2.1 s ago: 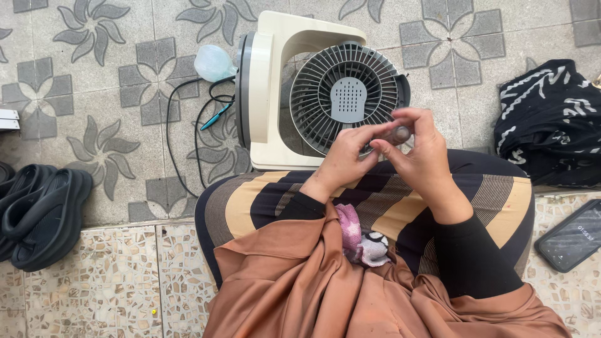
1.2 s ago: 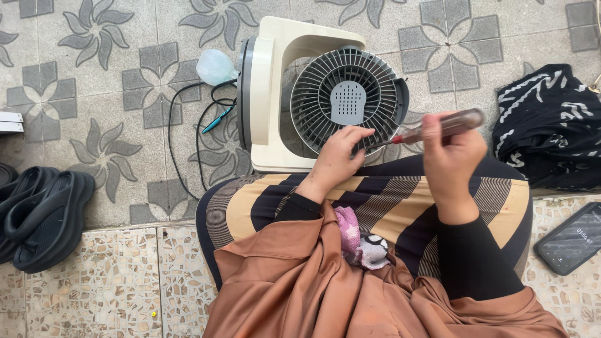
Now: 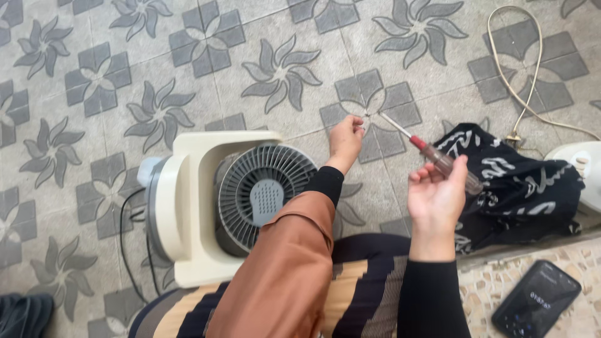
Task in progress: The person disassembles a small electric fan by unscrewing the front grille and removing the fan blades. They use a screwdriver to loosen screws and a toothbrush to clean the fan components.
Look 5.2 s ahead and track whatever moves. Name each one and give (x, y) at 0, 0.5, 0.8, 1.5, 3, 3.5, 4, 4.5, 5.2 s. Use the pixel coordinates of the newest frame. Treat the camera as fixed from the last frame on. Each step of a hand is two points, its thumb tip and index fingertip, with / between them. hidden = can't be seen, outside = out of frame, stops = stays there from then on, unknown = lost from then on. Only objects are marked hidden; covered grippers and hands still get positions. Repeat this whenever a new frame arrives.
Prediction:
cream and grey electric fan: (237, 205) (237, 205) (237, 205) (232, 221) (241, 196) (258, 186) (220, 194) stops
screwdriver with clear handle and red collar: (434, 155) (429, 162) (430, 161) (320, 182) (339, 180) (346, 180) (333, 188) (301, 262) (273, 265)
small metal screw: (362, 126) (360, 119) (359, 109) hidden hidden hidden hidden hidden hidden
left hand: (362, 129)/(360, 122) (359, 124)/(357, 116) (362, 117)/(354, 106) (213, 248)/(157, 266) (193, 214)/(171, 197) (215, 195)/(193, 178) (206, 199)/(175, 191) (258, 240)/(263, 233) (253, 233)/(257, 224)
right hand: (467, 159)/(439, 161) (459, 165)/(437, 164) (461, 164)/(439, 166) (305, 193)/(310, 184) (323, 183)/(336, 171) (330, 185)/(344, 173) (313, 186)/(333, 170) (294, 250)/(307, 252) (262, 269)/(270, 257)

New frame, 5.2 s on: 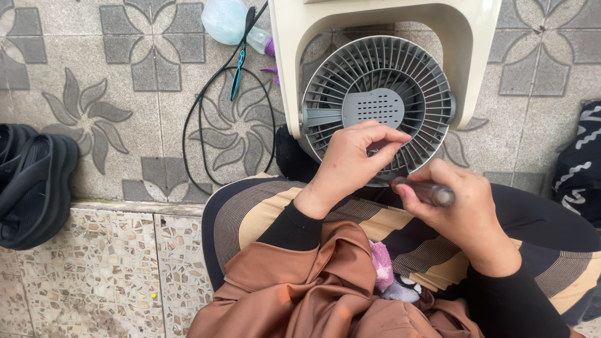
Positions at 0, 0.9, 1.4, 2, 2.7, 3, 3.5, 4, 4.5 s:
screwdriver with clear handle and red collar: (419, 189) (415, 187) (397, 205) (406, 201) (409, 184) (405, 202) (402, 201) (410, 193) (407, 184)
left hand: (398, 146)/(406, 135) (401, 197)/(415, 171) (397, 190)/(392, 170) (402, 188)/(409, 164) (406, 179)/(394, 154) (403, 189)/(405, 161) (398, 183)/(403, 155) (400, 181)/(394, 156) (401, 180)/(396, 155)
right hand: (398, 190)/(416, 179) (393, 201)/(419, 175) (395, 215)/(393, 191) (396, 208)/(405, 189) (385, 190)/(407, 171) (402, 208)/(397, 187) (394, 208)/(396, 187) (390, 202)/(409, 178) (383, 191)/(408, 168)

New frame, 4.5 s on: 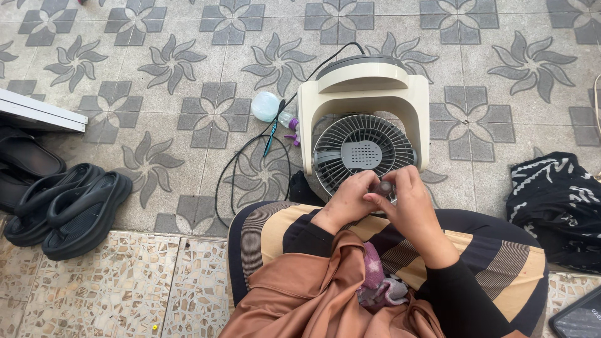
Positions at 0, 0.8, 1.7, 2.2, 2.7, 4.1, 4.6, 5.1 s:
screwdriver with clear handle and red collar: (385, 188) (391, 183) (386, 185) (386, 183) (407, 184) (399, 197) (409, 200) (498, 167)
small metal screw: hidden hidden hidden hidden hidden hidden (369, 197) (449, 167)
left hand: (385, 204)/(379, 184) (386, 200)/(381, 184) (384, 204)/(380, 187) (386, 201)/(378, 191) (365, 180)/(371, 174) (360, 167)/(363, 160) (361, 170)/(362, 164) (367, 174)/(367, 166)
right hand: (369, 195)/(384, 175) (376, 193)/(393, 170) (368, 195)/(387, 175) (374, 189)/(385, 176) (409, 173)/(417, 175) (388, 192)/(404, 188) (401, 193)/(415, 192) (531, 165)/(510, 178)

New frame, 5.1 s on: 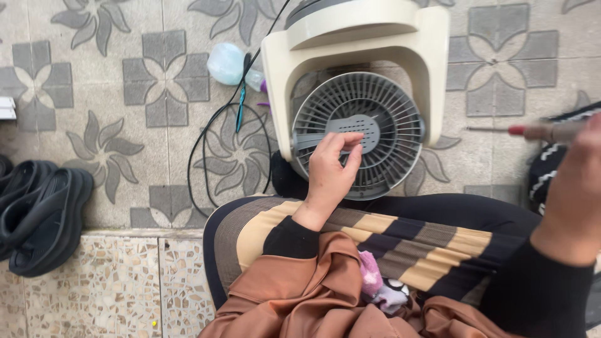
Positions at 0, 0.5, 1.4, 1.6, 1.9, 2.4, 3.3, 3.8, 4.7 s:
cream and grey electric fan: (357, 94) (357, 94) (357, 94) (357, 94) (357, 94) (336, 104) (340, 117) (339, 110) (353, 105)
screwdriver with clear handle and red collar: (537, 131) (600, 87) outside outside outside (557, 91) (511, 165) (432, 101) (431, 136)
small metal screw: (469, 129) (511, 84) (453, 59) (454, 58) (461, 52) hidden hidden hidden hidden
left hand: (360, 148)/(360, 137) (475, 107)/(478, 93) (450, 57)/(449, 54) (451, 59)/(453, 52) (463, 61)/(456, 39) (291, 143)/(264, 123) (324, 144)/(277, 123) (277, 149)/(253, 135) (277, 93)/(267, 66)
right hand: (588, 135)/(552, 145) outside outside outside outside outside/(587, 89) (493, 154)/(501, 159) (405, 104)/(437, 81) (415, 142)/(463, 121)

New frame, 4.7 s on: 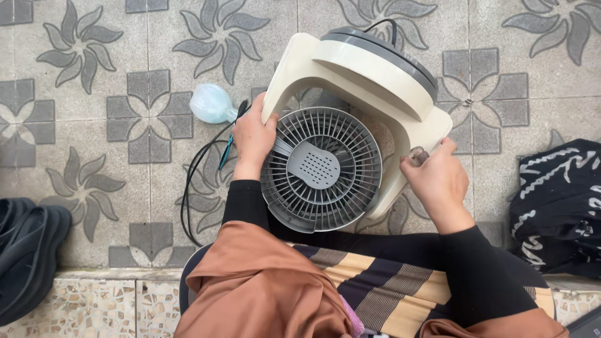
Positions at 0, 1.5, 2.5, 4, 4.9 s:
cream and grey electric fan: (346, 127) (340, 150) stops
screwdriver with clear handle and red collar: (418, 156) (394, 228) (378, 217) (365, 219) (372, 221)
left hand: (276, 115)/(267, 90) (334, 208)/(334, 197) (360, 221)/(363, 196) (367, 229)/(371, 197) (365, 240)/(367, 211)
right hand: (403, 161)/(447, 142) (386, 216)/(400, 216) (362, 219)/(383, 208) (368, 222)/(378, 200) (364, 218)/(373, 201)

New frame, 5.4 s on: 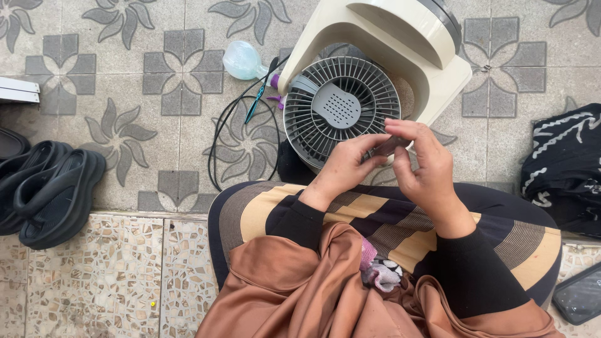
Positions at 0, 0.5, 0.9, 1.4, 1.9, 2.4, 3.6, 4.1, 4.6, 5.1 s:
left hand: (388, 161)/(390, 138) (389, 162)/(390, 140) (391, 163)/(391, 140) (393, 162)/(388, 139) (386, 160)/(388, 136) (386, 162)/(385, 142) (386, 162)/(386, 145) (383, 162)/(387, 143) (380, 160)/(385, 137) (361, 155)/(375, 133)
right hand: (396, 149)/(394, 129) (397, 152)/(406, 128) (391, 151)/(410, 122) (392, 156)/(399, 134) (394, 150)/(410, 122) (389, 154)/(407, 123) (372, 152)/(392, 132) (381, 154)/(398, 117) (380, 152)/(389, 124) (381, 144)/(397, 141)

